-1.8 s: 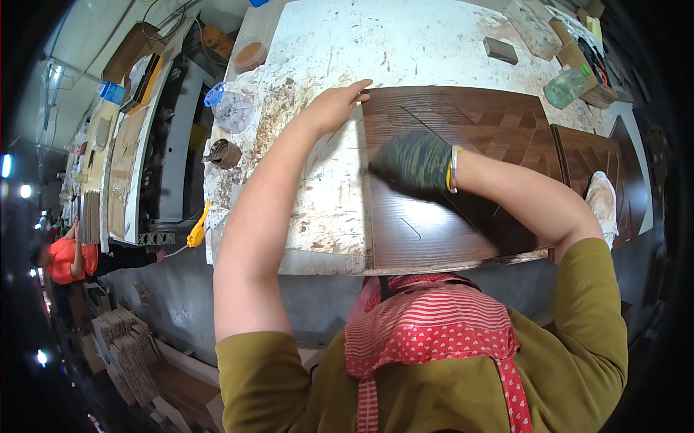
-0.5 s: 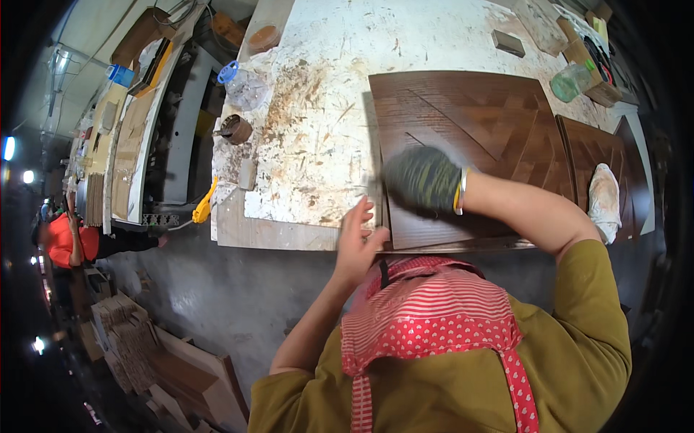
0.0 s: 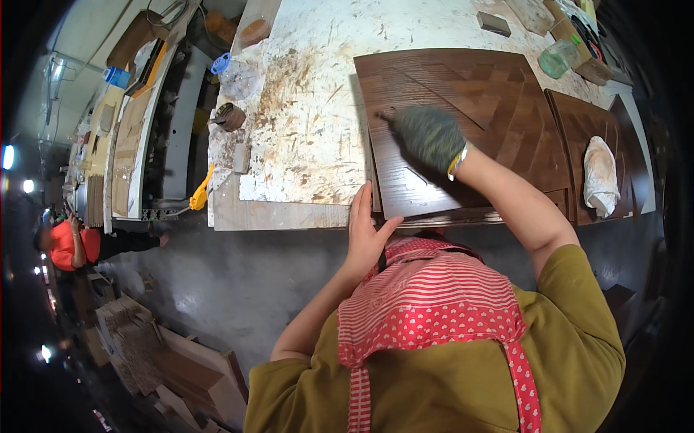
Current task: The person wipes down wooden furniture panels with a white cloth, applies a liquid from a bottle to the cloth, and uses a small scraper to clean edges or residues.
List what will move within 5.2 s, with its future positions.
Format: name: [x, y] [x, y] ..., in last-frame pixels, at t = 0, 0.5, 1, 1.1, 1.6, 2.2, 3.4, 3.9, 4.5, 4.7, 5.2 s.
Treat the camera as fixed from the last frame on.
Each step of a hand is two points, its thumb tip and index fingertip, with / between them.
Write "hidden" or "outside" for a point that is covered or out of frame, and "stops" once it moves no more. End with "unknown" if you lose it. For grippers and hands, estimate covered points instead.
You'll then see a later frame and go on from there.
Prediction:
dark brown patterned wooden panel: [461, 128] [443, 131] [457, 121] stops
small black scraper blade: [385, 115] [524, 125] [530, 144] [529, 148] [466, 155] [463, 158] [471, 155] [448, 162] hidden hidden hidden
cotton swab: hidden hidden hidden hidden hidden [213, 156] [218, 112] [348, 113] [550, 163] stops
left hand: [395, 219]/[367, 183] [386, 215]/[360, 181] [340, 196]/[335, 185] [280, 187]/[281, 181] [231, 165]/[226, 182] [207, 149]/[210, 152] [211, 110]/[216, 111] [227, 73]/[231, 72] [555, 153]/[551, 154] [552, 152]/[547, 154] [550, 155]/[544, 157]
right hand: [400, 150]/[396, 142] [526, 155]/[525, 144] [534, 163]/[532, 156] [529, 167]/[528, 160] [470, 173]/[472, 168] [469, 175]/[472, 169] [477, 173]/[481, 169] [458, 186]/[460, 180] [455, 195]/[454, 183] [447, 200]/[444, 181] [451, 198]/[444, 180]

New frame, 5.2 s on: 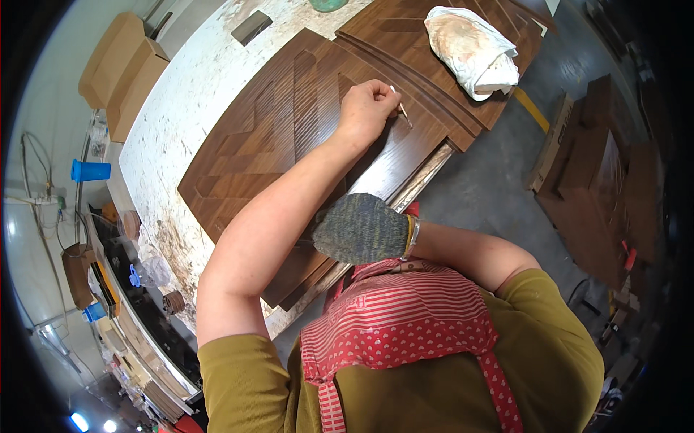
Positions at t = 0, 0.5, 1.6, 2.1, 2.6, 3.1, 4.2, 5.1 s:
small black scraper blade: hidden hidden hidden hidden hidden hidden [203, 234] [162, 209]
cotton swab: [401, 106] [398, 106] [397, 107] [399, 108] [401, 108] [302, 82] [199, 312] hidden
left hand: [397, 96]/[394, 103] [394, 93]/[392, 100] [394, 94]/[389, 101] [398, 96]/[395, 101] [399, 97]/[395, 103] [285, 75]/[288, 77] [193, 313]/[196, 314] [216, 335]/[222, 337]
right hand: [332, 247]/[316, 236] [330, 246]/[316, 236] [328, 245]/[321, 237] [325, 244]/[325, 238] [326, 243]/[323, 236] [329, 241]/[321, 231] [203, 249]/[209, 241] [164, 213]/[172, 201]

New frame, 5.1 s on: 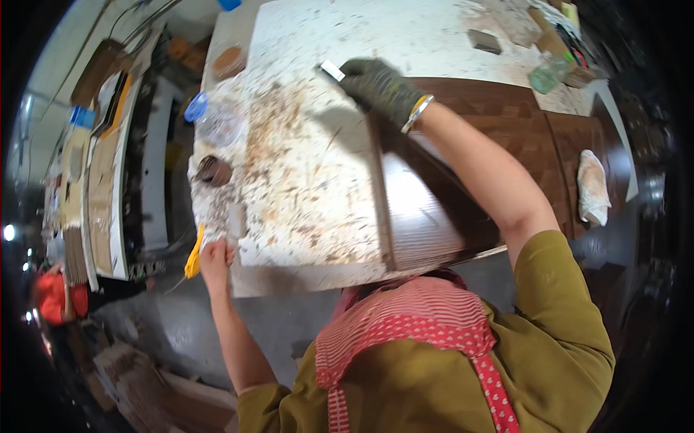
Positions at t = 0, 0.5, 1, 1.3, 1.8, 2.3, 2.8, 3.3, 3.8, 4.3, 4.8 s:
small black scraper blade: [331, 71] [489, 70] stops
stained white cloth: [592, 187] [592, 187] [579, 188] [630, 168] [614, 154] [621, 159] [618, 148] [574, 172] [578, 173] [575, 149] [580, 147]
plastic bottle with green cap: [550, 74] [550, 74] [550, 74] [550, 74] [551, 77] [553, 80] [554, 74] [554, 74] [557, 70] [565, 115] [560, 111]
left hand: [221, 235]/[226, 242] [289, 210]/[294, 205] [367, 174]/[360, 162] [530, 134]/[520, 121] [617, 103]/[608, 107] [615, 105]/[595, 83] [622, 112]/[619, 120] [566, 89]/[550, 76] [561, 75]/[558, 58] [575, 128]/[581, 125] [571, 116]/[574, 114]
right hand: [347, 77]/[354, 78] [534, 79]/[535, 61] [594, 188]/[596, 180] [641, 186]/[644, 171] [642, 173]/[640, 157] [640, 161]/[640, 147] [617, 165]/[616, 150] [592, 183]/[583, 168] [598, 183]/[584, 170] [592, 153]/[578, 140] [597, 148]/[578, 132]

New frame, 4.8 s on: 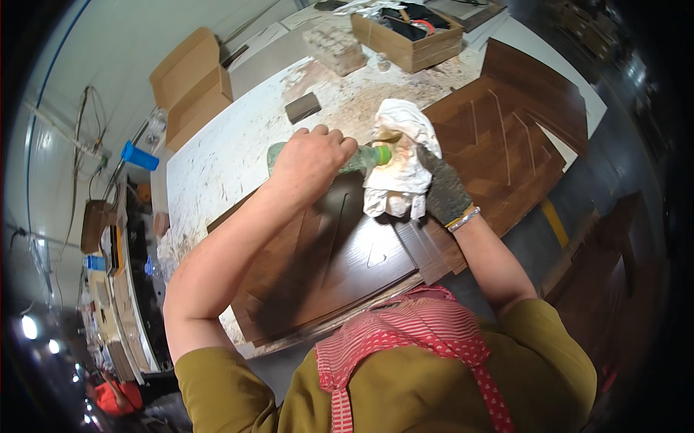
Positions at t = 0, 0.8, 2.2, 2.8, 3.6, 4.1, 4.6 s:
dark brown patterned wooden panel: [314, 254] [314, 254] [314, 254] [296, 255] [293, 253] [291, 249] [291, 255]
stained white cloth: [400, 160] [378, 180] [401, 153] [218, 257] [223, 248] [218, 221] [220, 264]
plastic bottle with green cap: [323, 159] [297, 171] [344, 98] stops
left hand: [331, 157]/[337, 149] [297, 177]/[306, 166] [211, 199]/[206, 192] [262, 307]/[242, 295] [259, 302]/[242, 292] [263, 306]/[244, 293] [247, 304]/[246, 292]
right hand: [418, 145]/[394, 142] [402, 156]/[367, 156] [437, 147]/[420, 137] [237, 269]/[223, 263] [245, 265]/[237, 261] [229, 222]/[219, 220] [239, 275]/[229, 272]

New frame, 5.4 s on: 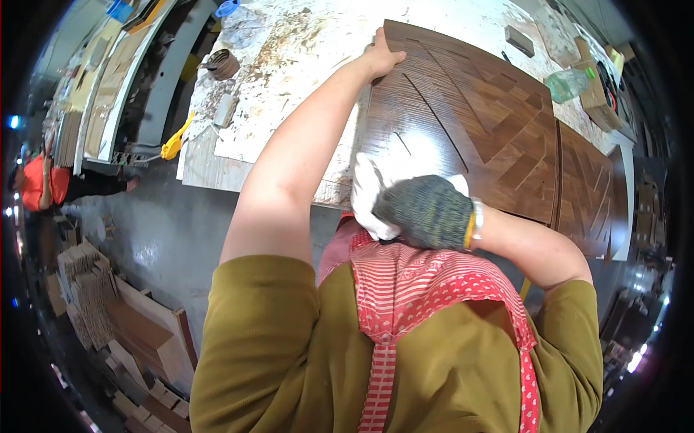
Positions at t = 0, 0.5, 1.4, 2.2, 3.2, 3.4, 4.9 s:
dark brown patterned wooden panel: [461, 121] [469, 124] [471, 124] [476, 124] [462, 133] [463, 130] [468, 135]
stained white cloth: [374, 195] [425, 142] [391, 133] [438, 160] [505, 140] [533, 130] [519, 157]
left hand: [409, 56]/[383, 32] [413, 58]/[387, 34] [413, 57]/[388, 33] [410, 57]/[384, 36] [469, 124]/[475, 97] [468, 125]/[474, 98] [472, 130]/[478, 104]
right hand: [396, 211]/[389, 195] [427, 172]/[417, 152] [387, 177]/[386, 162] [409, 199]/[413, 181] [499, 160]/[500, 147] [507, 154]/[508, 147] [502, 162]/[501, 169]

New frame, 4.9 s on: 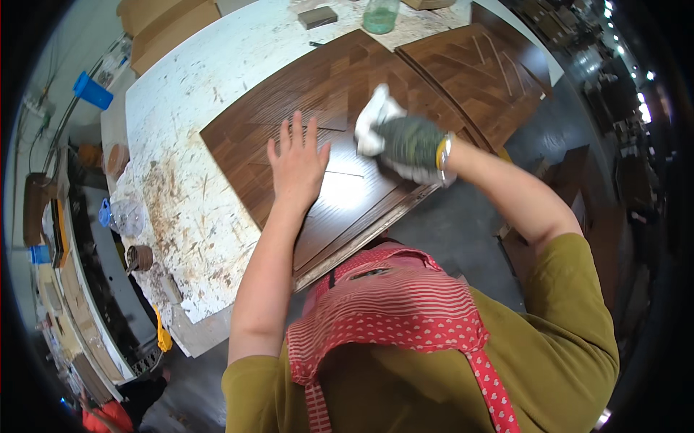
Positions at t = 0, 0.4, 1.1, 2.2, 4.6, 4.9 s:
dark brown patterned wooden panel: [334, 141] [331, 139] [327, 137] [320, 146] [315, 160] [332, 150]
stained white cloth: [380, 121] [392, 146] [360, 167] [341, 167] [311, 68] [350, 29]
right hand: [370, 142]/[376, 145] [383, 154]/[384, 162] [354, 185]/[354, 178] [350, 173]/[343, 168] [317, 83]/[309, 85] [343, 49]/[343, 44]

